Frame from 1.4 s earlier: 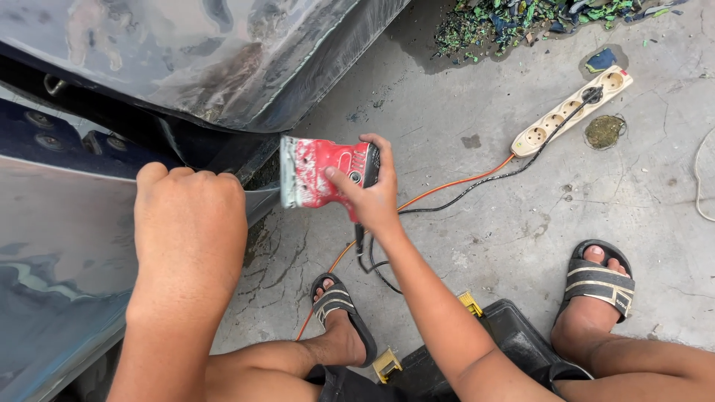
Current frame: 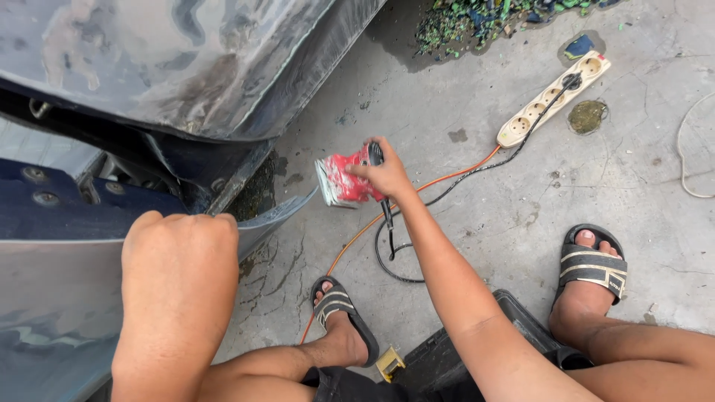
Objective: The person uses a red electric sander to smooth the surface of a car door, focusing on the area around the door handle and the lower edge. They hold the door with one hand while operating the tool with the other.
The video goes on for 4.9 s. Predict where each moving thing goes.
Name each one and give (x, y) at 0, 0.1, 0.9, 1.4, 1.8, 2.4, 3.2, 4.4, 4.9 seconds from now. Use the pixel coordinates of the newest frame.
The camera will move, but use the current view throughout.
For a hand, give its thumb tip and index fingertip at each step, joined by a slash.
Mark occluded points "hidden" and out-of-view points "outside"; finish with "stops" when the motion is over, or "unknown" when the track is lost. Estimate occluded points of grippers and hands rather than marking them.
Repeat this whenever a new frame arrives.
red electric sander: (350, 180) (358, 186) (342, 184) (343, 196) (331, 214) (348, 193) (315, 195) (326, 227) (342, 203)
blue-gray car door: (78, 274) (78, 269) (57, 278) (45, 285) (44, 289) (46, 298) (50, 292) (45, 307) (40, 304)
left hand: (194, 256)/(216, 272) (191, 255)/(213, 271) (197, 261)/(225, 270) (219, 268)/(233, 281) (228, 271)/(241, 279) (225, 277)/(239, 280) (220, 269)/(234, 279) (229, 279)/(237, 285) (233, 280)/(239, 280)
right hand: (347, 171)/(362, 148) (355, 174)/(374, 154) (344, 176)/(356, 152) (357, 186)/(358, 178) (349, 199)/(340, 202) (359, 184)/(360, 168) (316, 196)/(316, 150) (340, 212)/(333, 213) (359, 191)/(353, 188)

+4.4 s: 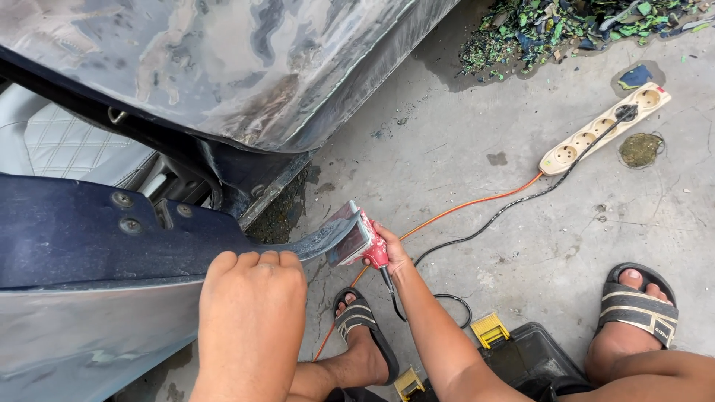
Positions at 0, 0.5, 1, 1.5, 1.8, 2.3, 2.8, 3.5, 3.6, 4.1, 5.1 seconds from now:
red electric sander: (357, 238) (376, 215) (384, 201) (373, 209) (390, 202) (369, 222) (354, 246) (369, 214) (377, 209) (365, 199) (352, 206)
blue-gray car door: (112, 296) (107, 292) (107, 289) (104, 284) (98, 289) (95, 294) (94, 290) (88, 283) (90, 281) (93, 280) (25, 307)
left hand: (275, 285)/(282, 291) (279, 287)/(284, 287) (273, 281)/(282, 289) (267, 278)/(282, 288) (259, 282)/(276, 293) (268, 281)/(280, 290) (263, 282)/(278, 287) (250, 265)/(269, 275) (249, 263)/(269, 274) (252, 258)/(264, 261) (289, 246)/(261, 254)
right hand: (373, 224)/(365, 225) (395, 205)/(387, 202) (383, 199)/(389, 167) (372, 207)/(379, 169) (391, 196)/(400, 172) (385, 211)/(381, 212) (363, 228)/(367, 226) (385, 204)/(385, 203) (388, 201)/(391, 192) (365, 208)/(375, 160) (350, 205)/(350, 163)

